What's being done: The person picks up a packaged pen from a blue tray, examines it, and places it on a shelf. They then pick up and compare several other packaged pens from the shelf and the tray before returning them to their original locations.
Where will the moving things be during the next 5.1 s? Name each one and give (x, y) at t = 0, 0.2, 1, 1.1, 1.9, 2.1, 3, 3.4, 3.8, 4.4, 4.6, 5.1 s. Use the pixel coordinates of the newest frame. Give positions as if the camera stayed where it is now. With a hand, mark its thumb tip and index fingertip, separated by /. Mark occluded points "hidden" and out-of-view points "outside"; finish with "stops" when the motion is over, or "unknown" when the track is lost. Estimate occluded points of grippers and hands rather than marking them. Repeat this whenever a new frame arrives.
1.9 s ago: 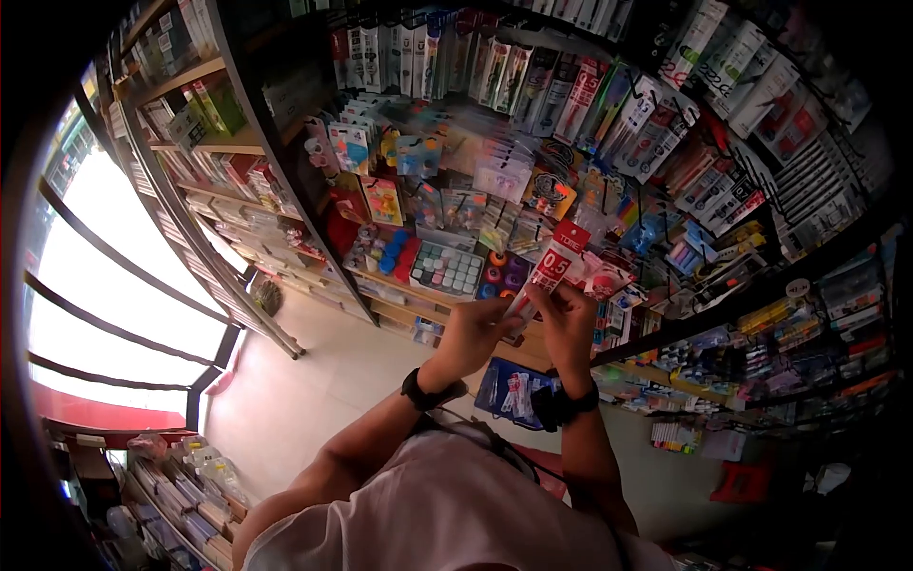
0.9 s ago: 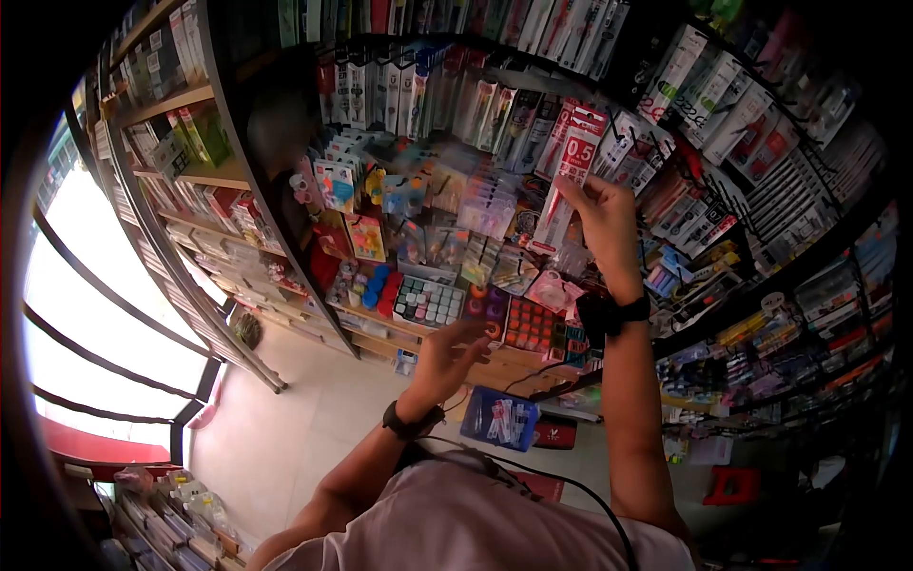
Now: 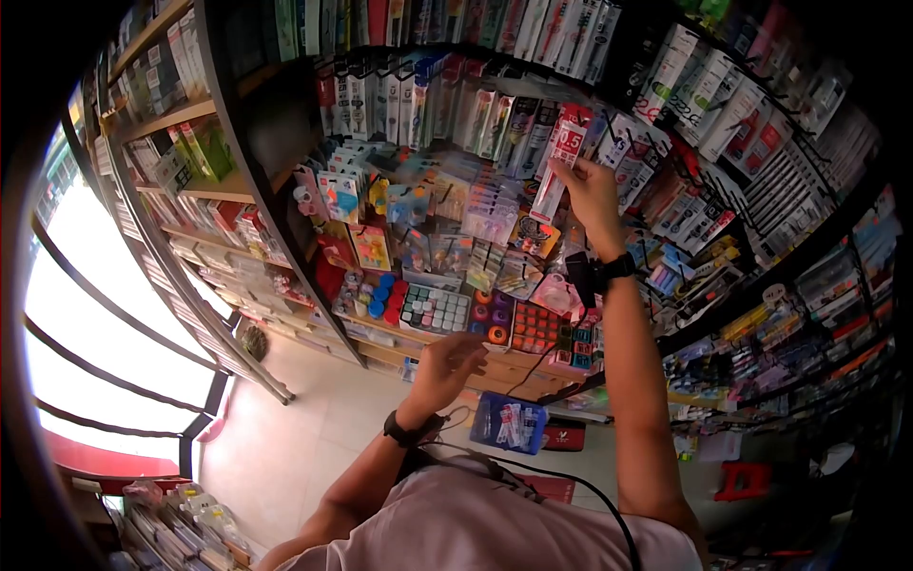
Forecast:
red 0.5 pen pack: hidden hidden hidden hidden hidden hidden hidden hidden hidden (558, 433) (565, 428) (514, 383)
left hand: (481, 351)/(483, 337) (478, 352)/(482, 340) (492, 332)/(533, 339) (512, 340)/(553, 358) (544, 446)/(545, 447) (515, 438)/(513, 436) (506, 420)/(506, 405) (505, 416)/(508, 407) (511, 417)/(508, 416) (553, 410)/(559, 409) (570, 411)/(575, 406) (517, 387)/(522, 383)
right hand: (553, 157)/(553, 166) (553, 144)/(559, 156) (490, 397)/(526, 340) (498, 408)/(535, 358) (545, 489)/(551, 485) (522, 508)/(527, 505) (493, 521)/(494, 521) (490, 520)/(492, 520) (493, 516)/(495, 516) (571, 458)/(589, 450) (562, 440)/(564, 433) (525, 389)/(521, 380)

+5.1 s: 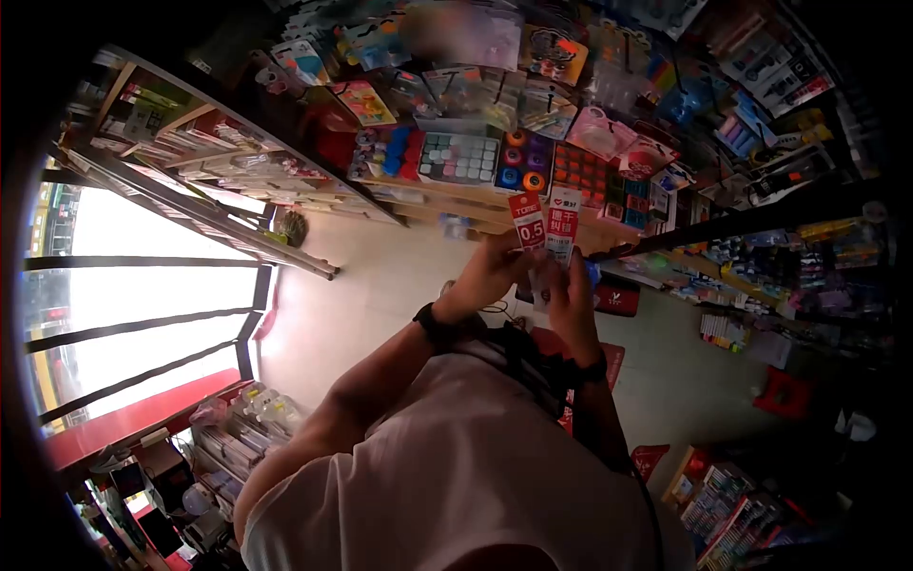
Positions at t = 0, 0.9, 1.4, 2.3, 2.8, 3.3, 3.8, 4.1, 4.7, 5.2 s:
red 0.5 pen pack: (535, 248) (474, 216) (479, 227) (443, 212) stops
white and red pen pack: hidden hidden (507, 241) (465, 221) stops
white and red pen pack: (558, 248) (499, 245) (520, 266) (476, 245) stops
left hand: (538, 254)/(547, 249) (480, 221)/(483, 230) (480, 224)/(496, 226) (452, 221)/(460, 218) (456, 213)/(465, 216) (457, 211)/(466, 211) stops
right hand: (547, 259)/(544, 245) (486, 235)/(487, 233) (511, 256)/(513, 250) (462, 232)/(472, 224) (466, 230)/(478, 224) (468, 227)/(476, 220) (465, 224)/(472, 218) (463, 225)/(468, 220) stops

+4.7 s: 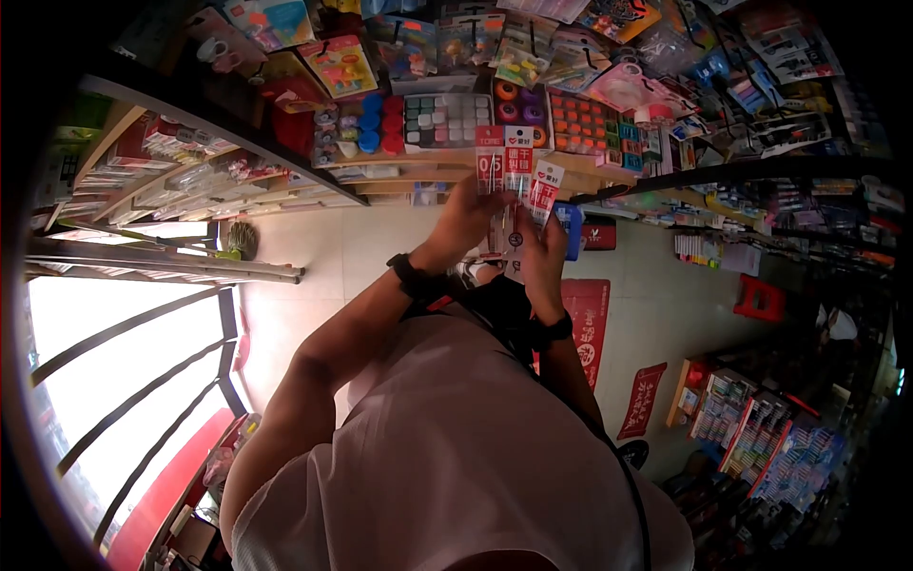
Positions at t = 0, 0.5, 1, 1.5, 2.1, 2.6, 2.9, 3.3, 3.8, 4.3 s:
left hand: (509, 192)/(512, 180) (508, 191)/(511, 177) (504, 188)/(508, 177) (504, 190)/(512, 180) (512, 198)/(523, 188) stops
right hand: (522, 206)/(521, 197) (520, 206)/(517, 198) (520, 205)/(516, 198) (555, 200)/(543, 198) (545, 196)/(536, 193) (549, 199)/(538, 199) stops

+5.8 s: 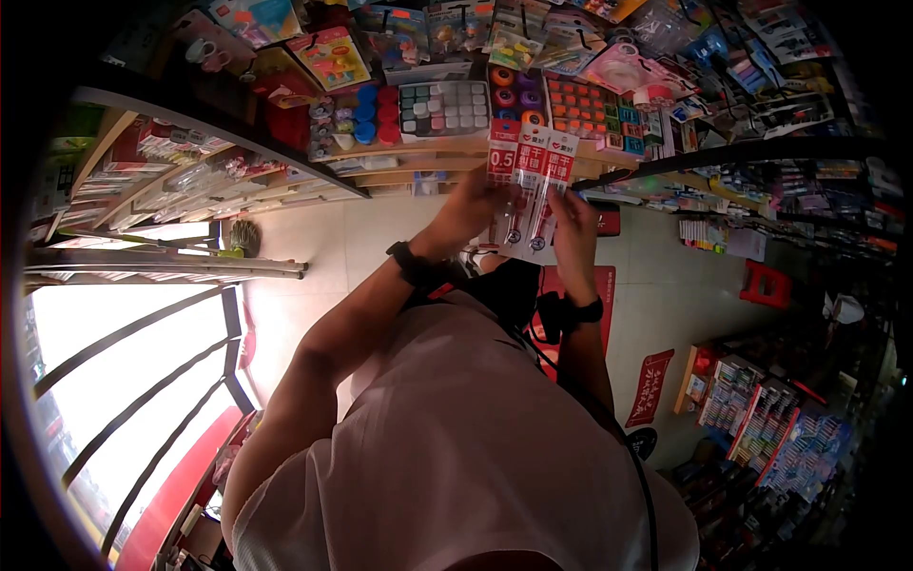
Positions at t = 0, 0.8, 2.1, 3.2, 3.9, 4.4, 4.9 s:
white and red pen pack: (551, 197) (547, 198) (550, 199) (563, 190) (574, 141) hidden hidden
left hand: (512, 189)/(523, 179) (513, 189)/(523, 176) (514, 195)/(525, 179) (511, 190)/(522, 187) (532, 204)/(525, 200) (528, 190)/(523, 194) (503, 197)/(511, 189)
right hand: (549, 188)/(540, 187) (546, 188)/(537, 191) (546, 189)/(537, 191) (564, 183)/(553, 190) (580, 134)/(564, 135) (484, 233)/(487, 221) (407, 376)/(409, 369)

